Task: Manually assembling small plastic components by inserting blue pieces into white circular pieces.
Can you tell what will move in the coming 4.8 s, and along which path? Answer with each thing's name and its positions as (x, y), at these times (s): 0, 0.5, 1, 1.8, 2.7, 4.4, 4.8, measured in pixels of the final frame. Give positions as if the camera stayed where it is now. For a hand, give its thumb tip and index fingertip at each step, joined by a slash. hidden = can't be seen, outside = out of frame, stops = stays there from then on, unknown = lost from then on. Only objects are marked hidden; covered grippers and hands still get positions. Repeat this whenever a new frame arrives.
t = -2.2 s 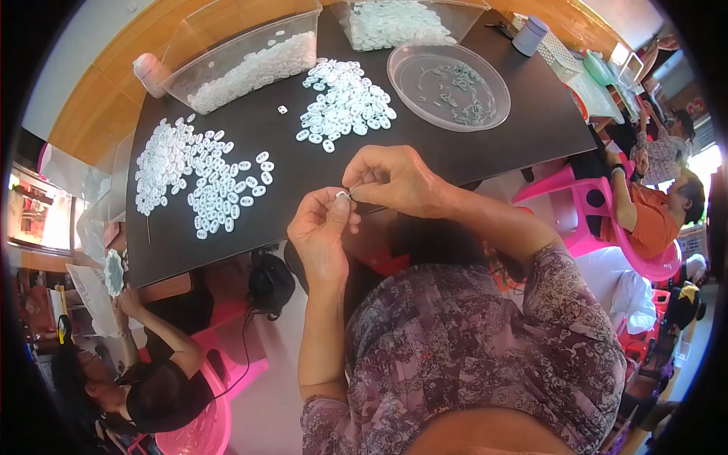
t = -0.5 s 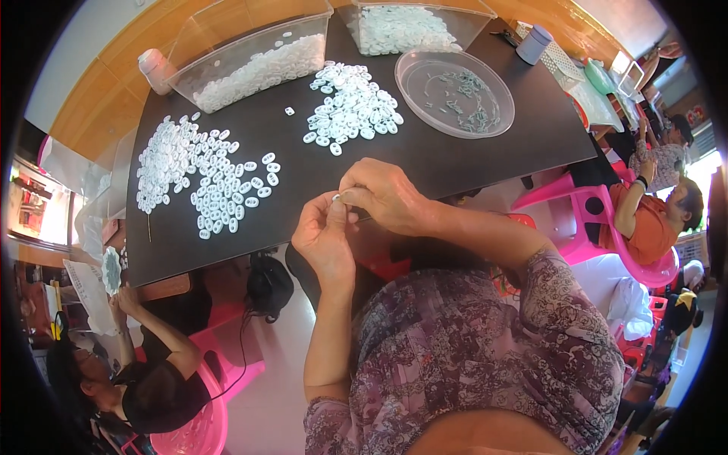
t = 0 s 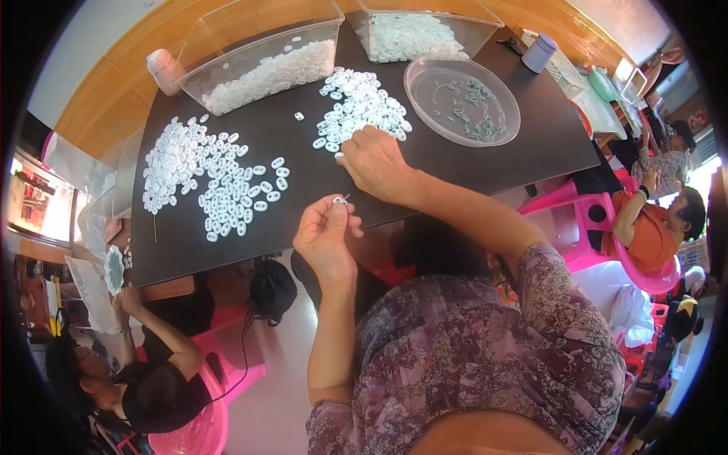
white oval two-hole shell: (339, 156) (352, 183) (359, 187) (364, 188) (356, 192) (349, 197) (351, 199)
right hand: (343, 163)/(352, 157) (359, 186)/(364, 180) (368, 187)/(368, 188) (372, 184)/(359, 180) (365, 194)/(356, 188) (359, 198)/(353, 194) (360, 198)/(354, 196)

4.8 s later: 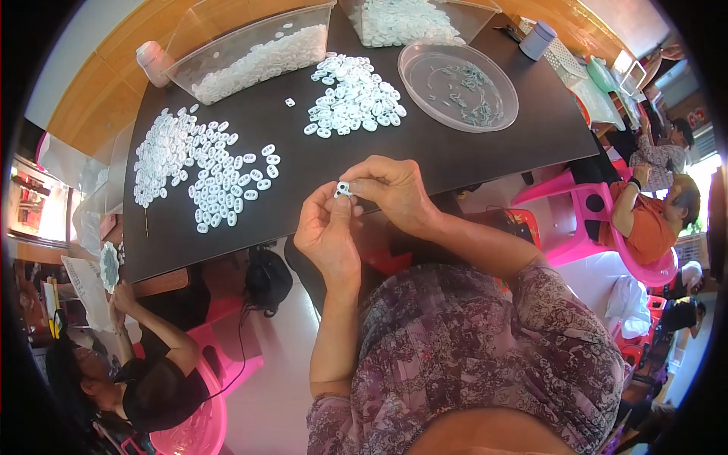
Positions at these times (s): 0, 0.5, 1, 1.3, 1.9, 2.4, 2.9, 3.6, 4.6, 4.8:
white oval two-hole shell: (344, 187) (346, 187) (346, 185) (349, 184) (349, 187) (347, 187) (347, 193) (346, 198) stops
left hand: (342, 194)/(339, 183) (346, 194)/(341, 179) (342, 192)/(337, 177) (343, 194)/(341, 179) (342, 193)/(339, 178) (342, 193)/(339, 180) (340, 197)/(339, 188) (336, 204)/(334, 189) (327, 206)/(332, 199) (326, 203)/(333, 196)
right hand: (354, 185)/(347, 183) (358, 185)/(349, 185) (362, 196)/(345, 178) (365, 193)/(351, 174) (363, 197)/(353, 177) (361, 200)/(353, 174) (359, 202)/(352, 179) (353, 209)/(351, 187) stops

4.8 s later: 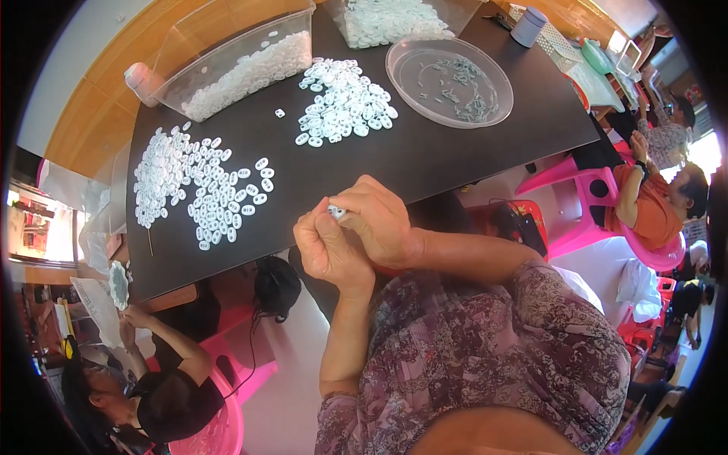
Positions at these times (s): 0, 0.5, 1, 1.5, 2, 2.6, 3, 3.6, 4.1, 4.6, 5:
small white plastic insert: (337, 212) (343, 159) hidden hidden hidden hidden hidden hidden hidden hidden hidden
white oval two-hole shell: (336, 210) (343, 159) hidden hidden hidden hidden hidden hidden hidden hidden hidden
small white plastic insert: (279, 113) (279, 113) (279, 113) (279, 113) (279, 116) (288, 130) (294, 139) (345, 174) (346, 182) (344, 185) (341, 194)
left hand: (322, 217)/(329, 208) (326, 206)/(309, 185) outside unknown
right hand: (345, 217)/(341, 203) (358, 154)/(356, 148) outside (375, 106)/(369, 104) (385, 133)/(379, 131) (434, 113)/(432, 110) (440, 90)/(436, 87) (419, 88)/(422, 89) (415, 92)/(416, 90) (386, 149)/(381, 142) (355, 194)/(352, 183)

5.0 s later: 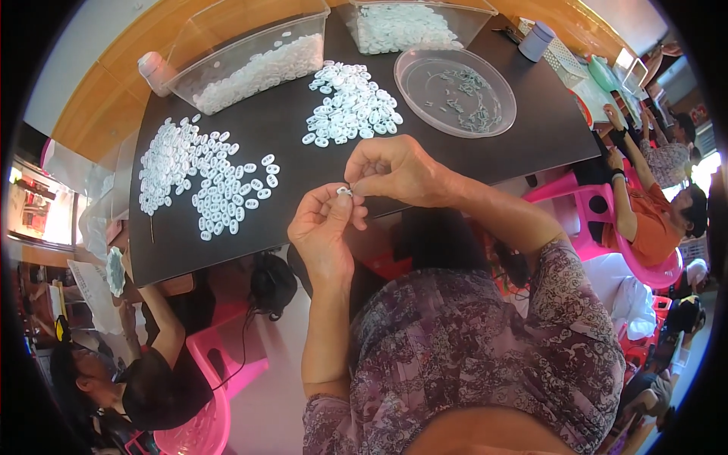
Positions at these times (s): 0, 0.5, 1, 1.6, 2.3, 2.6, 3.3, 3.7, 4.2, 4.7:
small white plastic insert: (344, 191) (342, 197) (339, 201) (331, 200) (317, 193) (317, 195) (314, 198) (321, 197) (329, 204) (328, 205)
white oval two-hole shell: (322, 142) (322, 142) (322, 142) (322, 142) (322, 142) (323, 147) (326, 160) (335, 181) (337, 188) (336, 190)
tiny blue-grey spring: (349, 185) (349, 191) (346, 195) (340, 196) (327, 186) (326, 189) (323, 190) (329, 190) (335, 197) (334, 199)
left hand: (344, 191)/(343, 187) (346, 197)/(345, 191) (343, 200)/(343, 195) (335, 199)/(335, 192) (321, 194)/(321, 188) (320, 197)/(319, 191) (317, 198)/(317, 191) (324, 196)/(321, 185) (333, 204)/(327, 191) (333, 205)/(328, 193)
right hand: (358, 191)/(355, 180) (355, 197)/(356, 186) (350, 199)/(348, 190) (347, 189)/(347, 189) (337, 153)/(336, 150) (327, 153)/(332, 148) (331, 157)/(327, 152) (341, 171)/(334, 171) (342, 180)/(336, 178) (338, 182)/(334, 181)

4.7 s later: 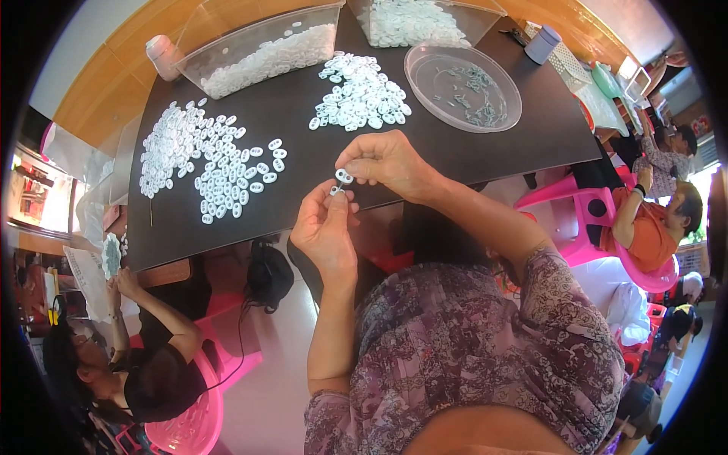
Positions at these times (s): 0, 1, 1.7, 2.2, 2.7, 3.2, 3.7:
small white plastic insert: (336, 190) (337, 190) (344, 185) (344, 181) (352, 186) stops
right hand: (346, 168)/(341, 167) (345, 176)/(341, 176) (356, 173)/(346, 175) (358, 182)/(348, 166) (363, 190)/(356, 172) (363, 194)/(356, 178) (360, 194)/(351, 176)

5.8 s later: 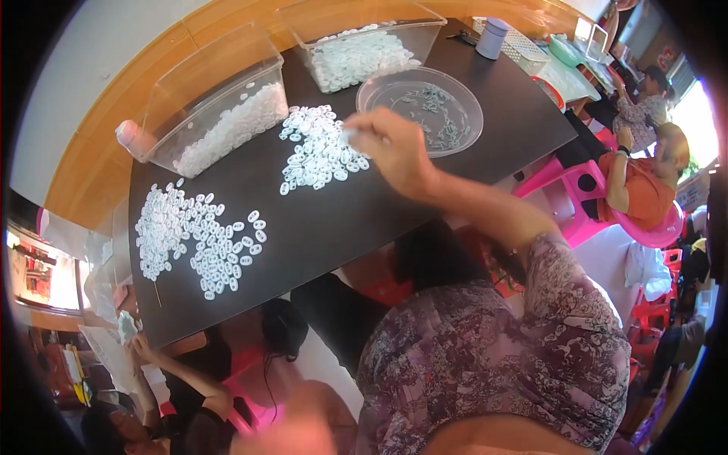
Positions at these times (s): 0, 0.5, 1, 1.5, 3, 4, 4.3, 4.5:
small white plastic insert: hidden hidden hidden hidden (314, 214) (330, 239) (327, 243) (325, 244)
right hand: (351, 140)/(350, 127) (368, 14)/(359, 5) (400, 86)/(396, 82) (404, 127)/(400, 124) (387, 122)/(385, 121) (343, 236)/(337, 228) (341, 240)/(336, 232) (339, 241)/(333, 233)

